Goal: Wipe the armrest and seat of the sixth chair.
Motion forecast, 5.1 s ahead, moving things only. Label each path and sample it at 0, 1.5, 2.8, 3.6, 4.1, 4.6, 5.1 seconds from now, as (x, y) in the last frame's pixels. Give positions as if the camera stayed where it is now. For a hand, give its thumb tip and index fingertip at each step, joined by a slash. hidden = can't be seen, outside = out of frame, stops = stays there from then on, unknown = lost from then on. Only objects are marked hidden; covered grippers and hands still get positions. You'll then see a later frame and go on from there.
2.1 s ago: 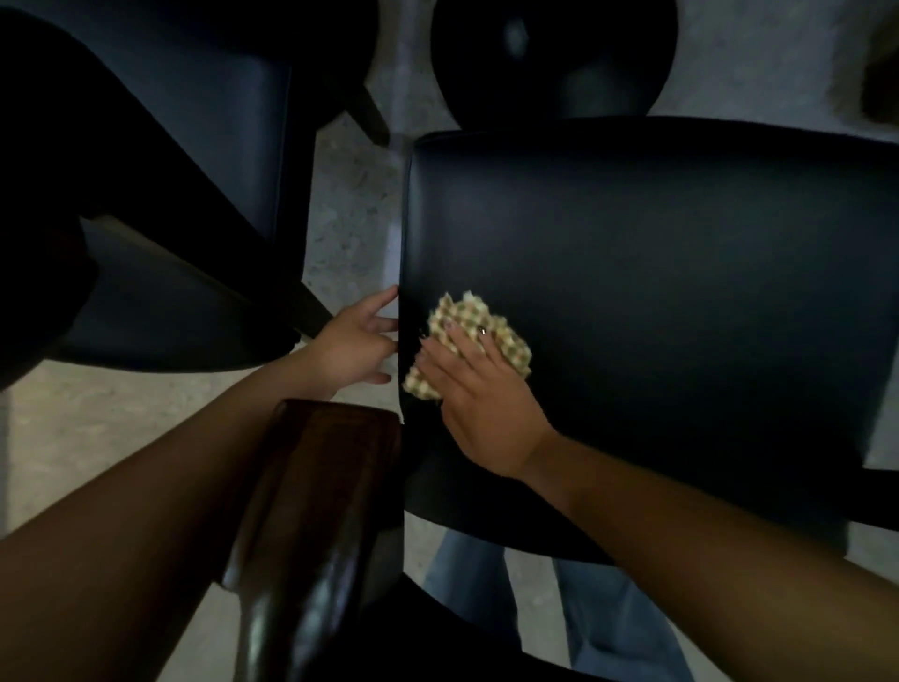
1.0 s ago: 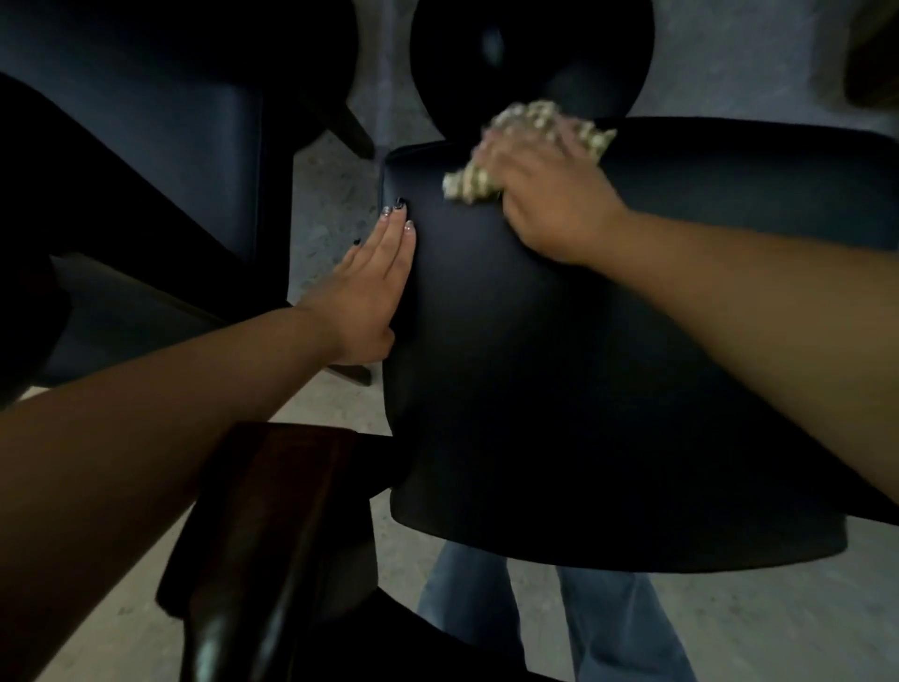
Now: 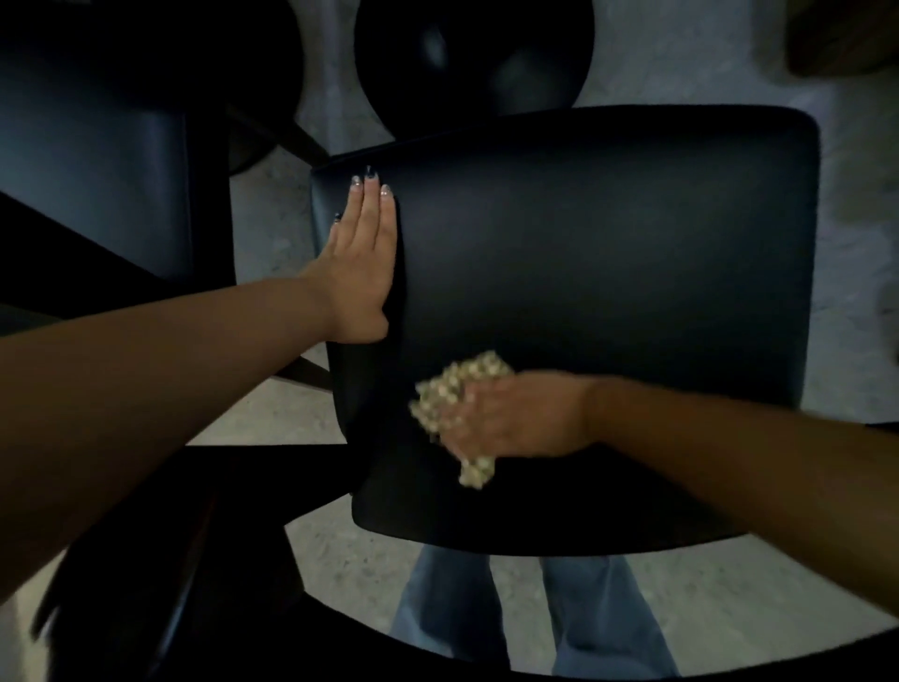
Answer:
checkered cloth: (457, 405) (573, 270) (792, 282) (740, 325) (756, 402) (691, 523) (523, 510)
left hand: (373, 320)/(384, 196) (439, 311)/(454, 164) (433, 319)/(472, 165) (513, 284)/(676, 234) (503, 282)/(654, 243) (500, 280)/(646, 246) (499, 277)/(647, 245)
right hand: (493, 432)/(466, 435) (554, 332)/(533, 282) (727, 285)/(768, 244) (668, 315)/(708, 276) (697, 400)/(747, 375) (662, 506)/(703, 535) (505, 483)/(540, 522)

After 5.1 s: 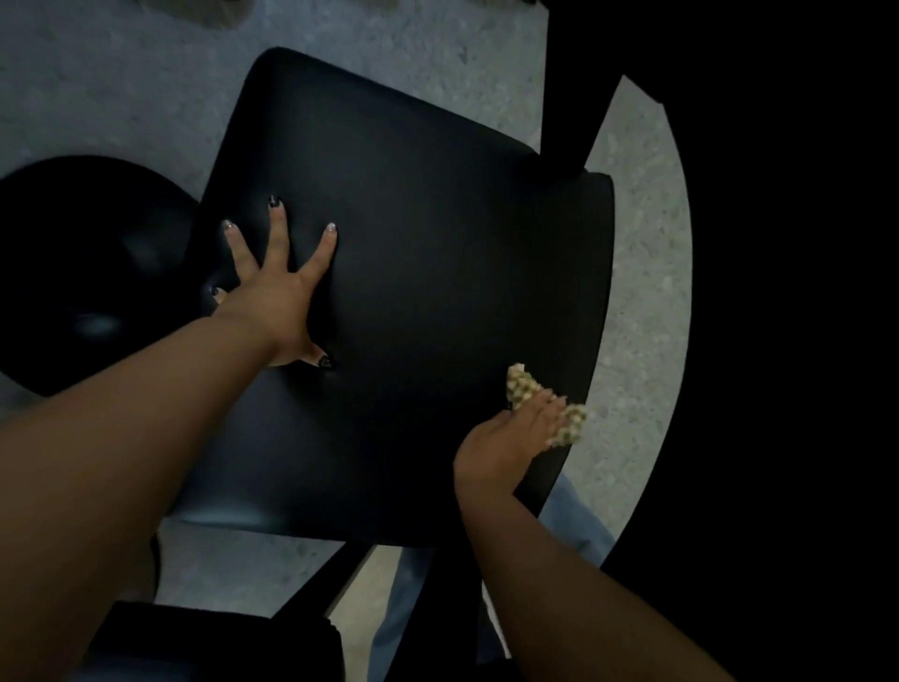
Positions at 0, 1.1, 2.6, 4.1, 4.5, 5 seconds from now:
checkered cloth: (542, 404) (440, 324) (395, 432) (272, 276) (428, 100) (422, 91)
left hand: (326, 371)/(338, 233) (327, 370)/(333, 230) (329, 366)/(278, 225) (254, 417)/(170, 302) (340, 359)/(233, 245) (345, 354)/(227, 251)
right hand: (515, 413)/(557, 392) (446, 357)/(416, 314) (406, 465)/(373, 438) (298, 321)/(266, 282) (445, 118)/(435, 85) (418, 88)/(434, 111)

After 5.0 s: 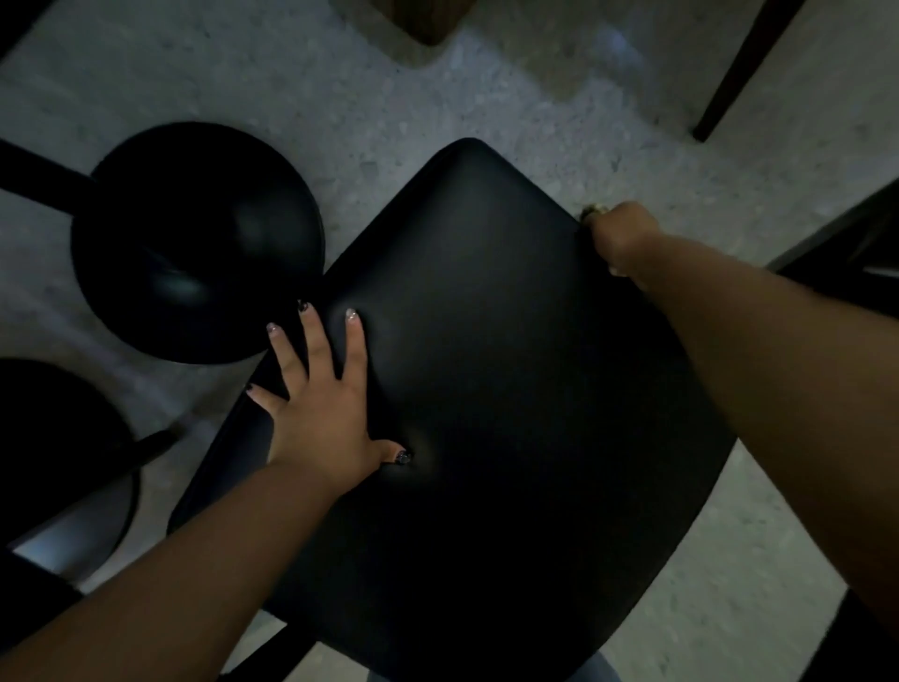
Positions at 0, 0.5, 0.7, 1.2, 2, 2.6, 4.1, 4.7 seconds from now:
checkered cloth: (593, 217) (414, 138) (323, 240) (254, 319) (223, 572) (284, 611) (362, 538) (621, 321)
left hand: (413, 452)/(347, 311) (408, 446)/(346, 313) (406, 447)/(324, 318) (265, 541)/(190, 514) outside/(199, 677) outside/(190, 636) (300, 577)/(202, 499) (297, 555)/(200, 494)
right hand: (591, 213)/(595, 238) (411, 137)/(438, 151) (315, 239)/(343, 229) (251, 322)/(286, 314) (270, 619)/(290, 603) (286, 567)/(285, 612) (396, 608)/(358, 583) (581, 388)/(594, 313)

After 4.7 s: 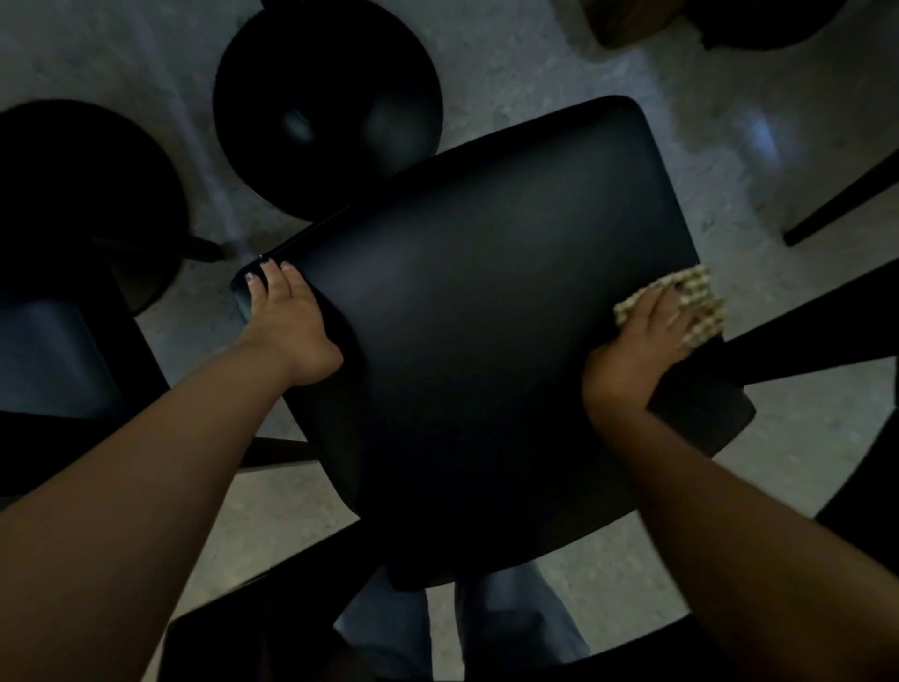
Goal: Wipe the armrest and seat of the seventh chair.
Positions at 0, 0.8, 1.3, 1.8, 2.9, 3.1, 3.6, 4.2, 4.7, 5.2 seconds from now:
checkered cloth: (677, 302) (450, 594) hidden hidden hidden hidden hidden hidden hidden hidden
left hand: (327, 352)/(279, 262) (317, 560)/(269, 425) unknown
right hand: (614, 346)/(658, 288) (488, 556)/(465, 537) unknown

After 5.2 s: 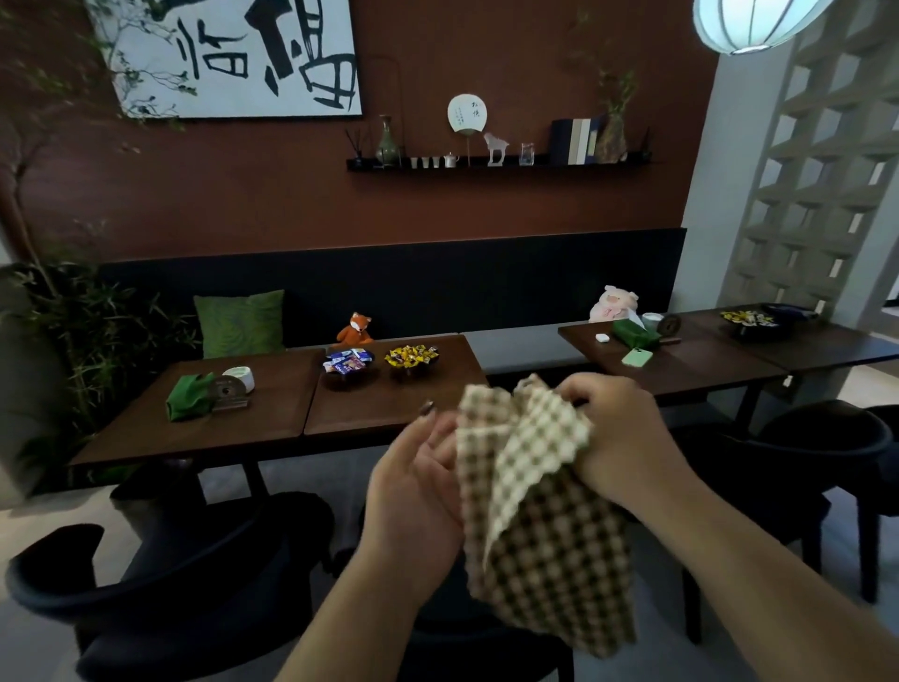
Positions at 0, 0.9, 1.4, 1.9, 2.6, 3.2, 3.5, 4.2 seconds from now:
checkered cloth: (541, 513) (481, 510) (427, 404) (406, 349) (516, 513) (562, 560) (560, 571) (547, 535)
black chair with wooden armrests: (457, 619) (457, 619) (457, 619) (457, 619) (457, 619) (457, 619) (463, 573) (458, 545)
left hand: (447, 416)/(483, 412) (473, 501)/(451, 437) (414, 377)/(415, 360) (392, 317)/(383, 305) (470, 503)/(474, 498) (516, 586)/(521, 605) (517, 603)/(516, 643) (501, 565)/(497, 598)
right hand: (527, 395)/(543, 419) (506, 459)/(496, 442) (462, 387)/(457, 360) (423, 299)/(419, 299) (522, 488)/(522, 486) (562, 539)/(581, 544) (554, 548)/(555, 554) (544, 517)/(546, 520)

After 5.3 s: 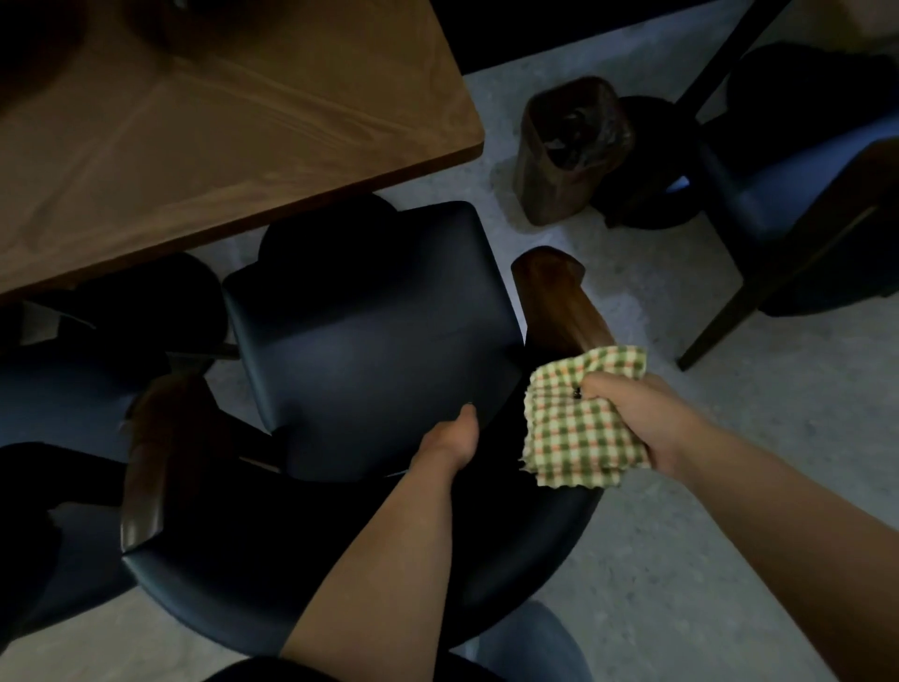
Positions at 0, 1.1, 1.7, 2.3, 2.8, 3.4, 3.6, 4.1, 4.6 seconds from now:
checkered cloth: (580, 419) outside outside outside outside outside outside outside outside
black chair with wooden armrests: (377, 380) (395, 358) stops
left hand: (468, 401)/(453, 429) outside/(307, 665) outside outside outside outside outside outside/(5, 505) outside/(33, 467)
right hand: (574, 391)/(568, 385) (528, 616)/(522, 657) outside outside outside outside outside outside/(6, 436) outside

